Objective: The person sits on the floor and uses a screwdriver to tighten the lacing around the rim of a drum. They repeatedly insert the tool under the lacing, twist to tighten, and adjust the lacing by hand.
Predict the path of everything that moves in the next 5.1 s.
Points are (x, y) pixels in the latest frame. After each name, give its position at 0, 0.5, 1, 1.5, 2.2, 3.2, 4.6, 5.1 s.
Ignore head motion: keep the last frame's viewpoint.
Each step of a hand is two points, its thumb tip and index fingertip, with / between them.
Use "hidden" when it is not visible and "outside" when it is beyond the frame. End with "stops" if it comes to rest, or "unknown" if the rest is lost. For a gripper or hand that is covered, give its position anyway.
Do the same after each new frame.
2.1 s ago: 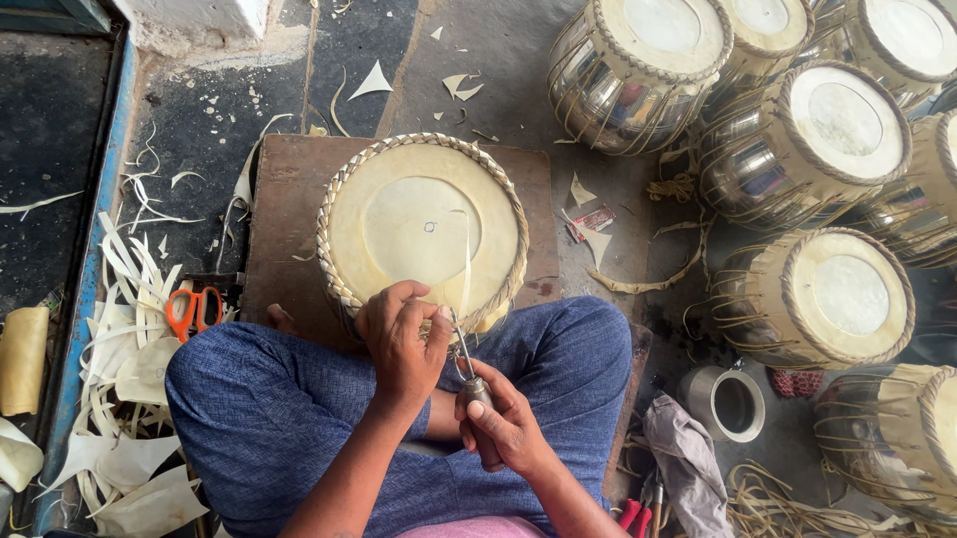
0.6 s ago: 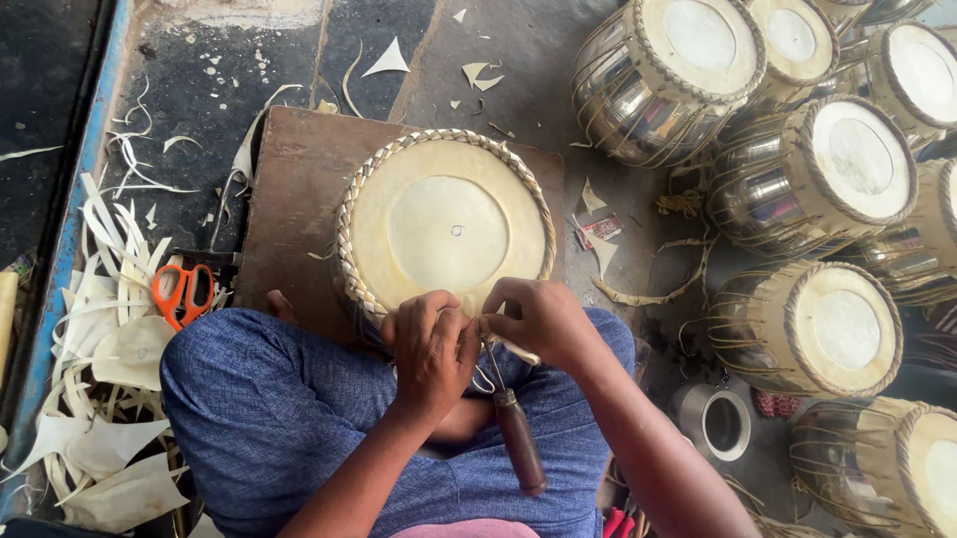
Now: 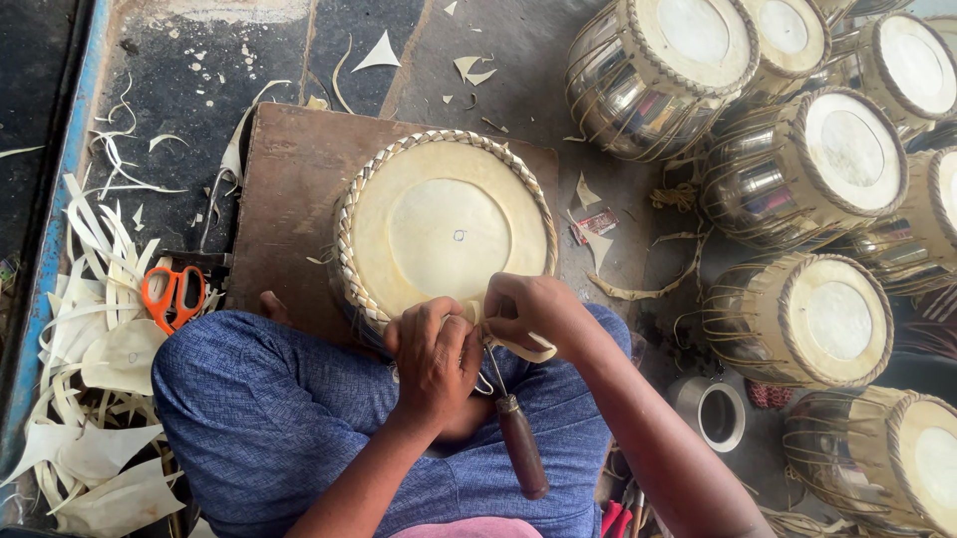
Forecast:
metal tabla drum with braided rim: (446, 242) (450, 245) (493, 245) (531, 252) (449, 251) (447, 251) (441, 246) (439, 246)
wooden-handled screwdriver: (513, 418) (516, 421) hidden hidden (469, 433) (452, 432) (533, 316) (569, 369)
pale rawhide lacing strip: (526, 351) (531, 357) hidden hidden (464, 358) (490, 382) stops
left hand: (477, 330)/(469, 332) (484, 338)/(477, 332) (541, 359)/(539, 348) (545, 364)/(549, 355) (454, 368)/(449, 342) (456, 375)/(455, 346) (465, 360)/(455, 348) (461, 362)/(453, 343)
right hand: (491, 326)/(496, 311) (499, 316)/(499, 305) (511, 438)/(508, 432) (501, 450)/(506, 433) (483, 378)/(483, 391) (477, 419)/(471, 403) (593, 336)/(584, 327) (590, 394)/(576, 351)

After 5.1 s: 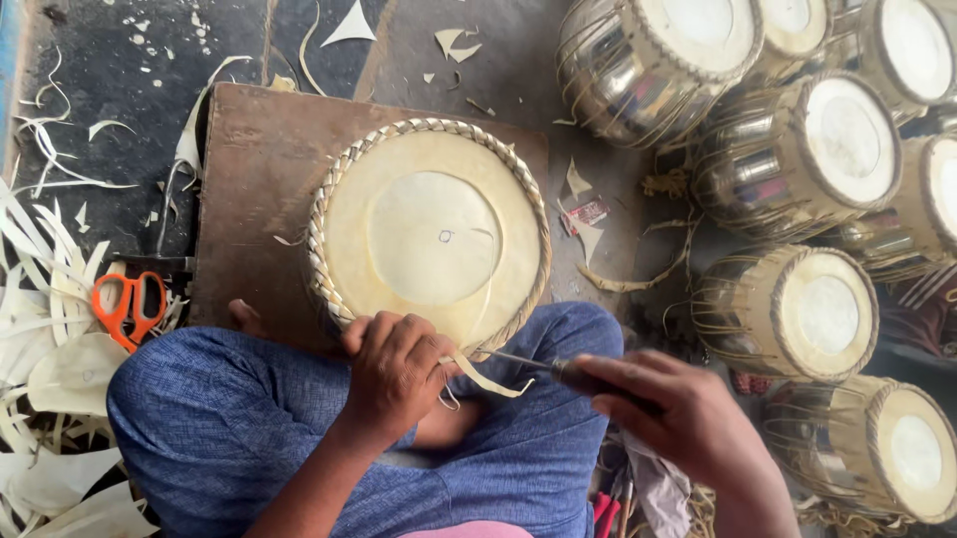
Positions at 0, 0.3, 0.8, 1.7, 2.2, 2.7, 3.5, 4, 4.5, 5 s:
metal tabla drum with braided rim: (429, 241) (428, 245) (423, 244) (424, 254) (443, 252) (440, 253) (432, 262) stops
wooden-handled screwdriver: (576, 375) (564, 386) (528, 417) (510, 444) (523, 452) (520, 453) (488, 423) (488, 426) (489, 435) (465, 418)
pale rawhide lacing strip: (487, 383) (481, 387) (473, 372) (500, 339) (500, 355) (482, 348) (468, 352) (465, 360) (470, 380) (469, 397)
left hand: (458, 368)/(449, 350) (455, 370)/(448, 355) (447, 364)/(441, 354) (482, 341)/(491, 332) (482, 348)/(483, 339) (501, 370)/(484, 372) (453, 334)/(431, 344) (452, 333)/(435, 341) (470, 351)/(453, 354) (453, 361)/(448, 357)
right hand: (600, 404)/(583, 354) (582, 420)/(562, 371) (535, 441)/(532, 397) (541, 397)/(512, 389) (526, 385)/(496, 361) (514, 386)/(496, 343) (480, 450)/(474, 391) (484, 448)/(468, 391) (498, 453)/(475, 420) (481, 433)/(463, 421)

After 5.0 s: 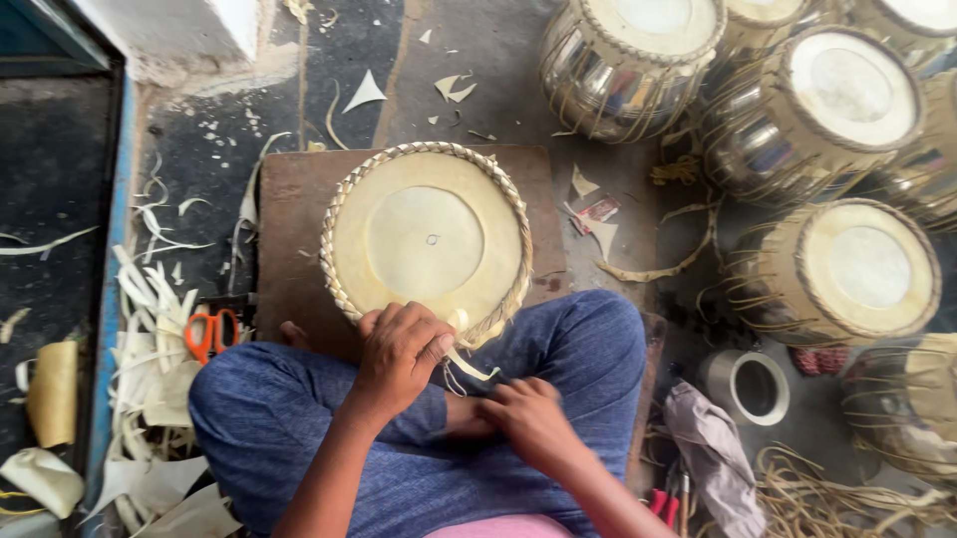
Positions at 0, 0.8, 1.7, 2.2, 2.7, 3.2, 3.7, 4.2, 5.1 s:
metal tabla drum with braided rim: (426, 250) (422, 253) (431, 251) (423, 234) (427, 265) (416, 262) (407, 262) (402, 259) (398, 257)
wooden-handled screwdriver: (486, 408) (451, 404) (451, 404) (456, 416) (514, 362) (490, 279) (463, 257) (453, 264) (469, 359)
pale rawhide lacing strip: (470, 369) (454, 370) (465, 394) (458, 346) (426, 135) (425, 141) (423, 127) (423, 127) (470, 308)
left hand: (451, 337)/(449, 336) (437, 367)/(439, 332) (428, 353)/(443, 347) (441, 319)/(431, 304) (424, 212)/(401, 199) (422, 219)/(409, 203) (401, 195)/(400, 201) (401, 196)/(399, 201) (431, 299)/(425, 294)
right hand: (501, 420)/(483, 410) (480, 372)/(494, 399) (461, 369)/(472, 391) (488, 415)/(477, 398) (521, 392)/(512, 365) (499, 302)/(502, 266) (488, 287)/(484, 252) (474, 276)/(471, 244) (564, 299)/(526, 309)

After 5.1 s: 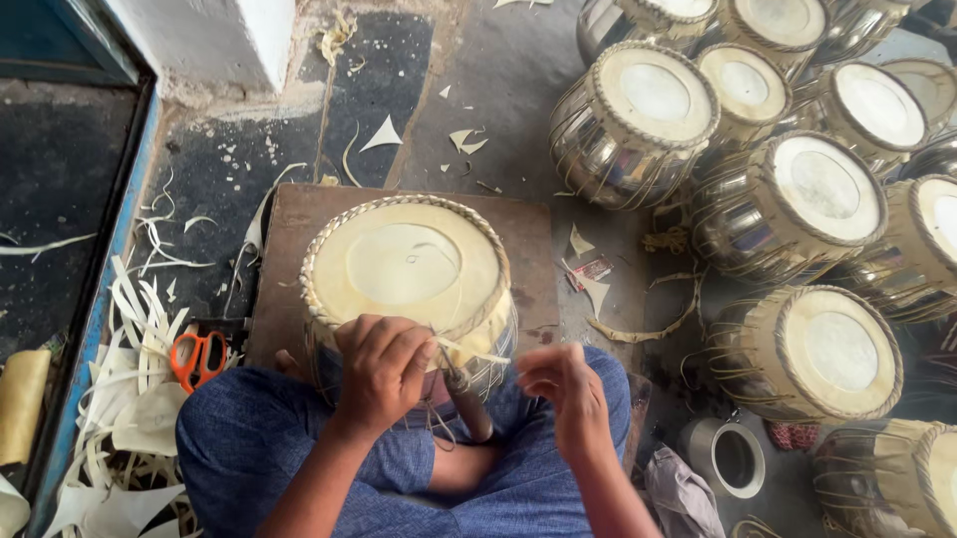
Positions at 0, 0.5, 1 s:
pale rawhide lacing strip: (473, 353) (442, 342) (418, 339)
right hand: (560, 352)/(522, 359) (465, 354)/(448, 341) (451, 348)/(428, 316)

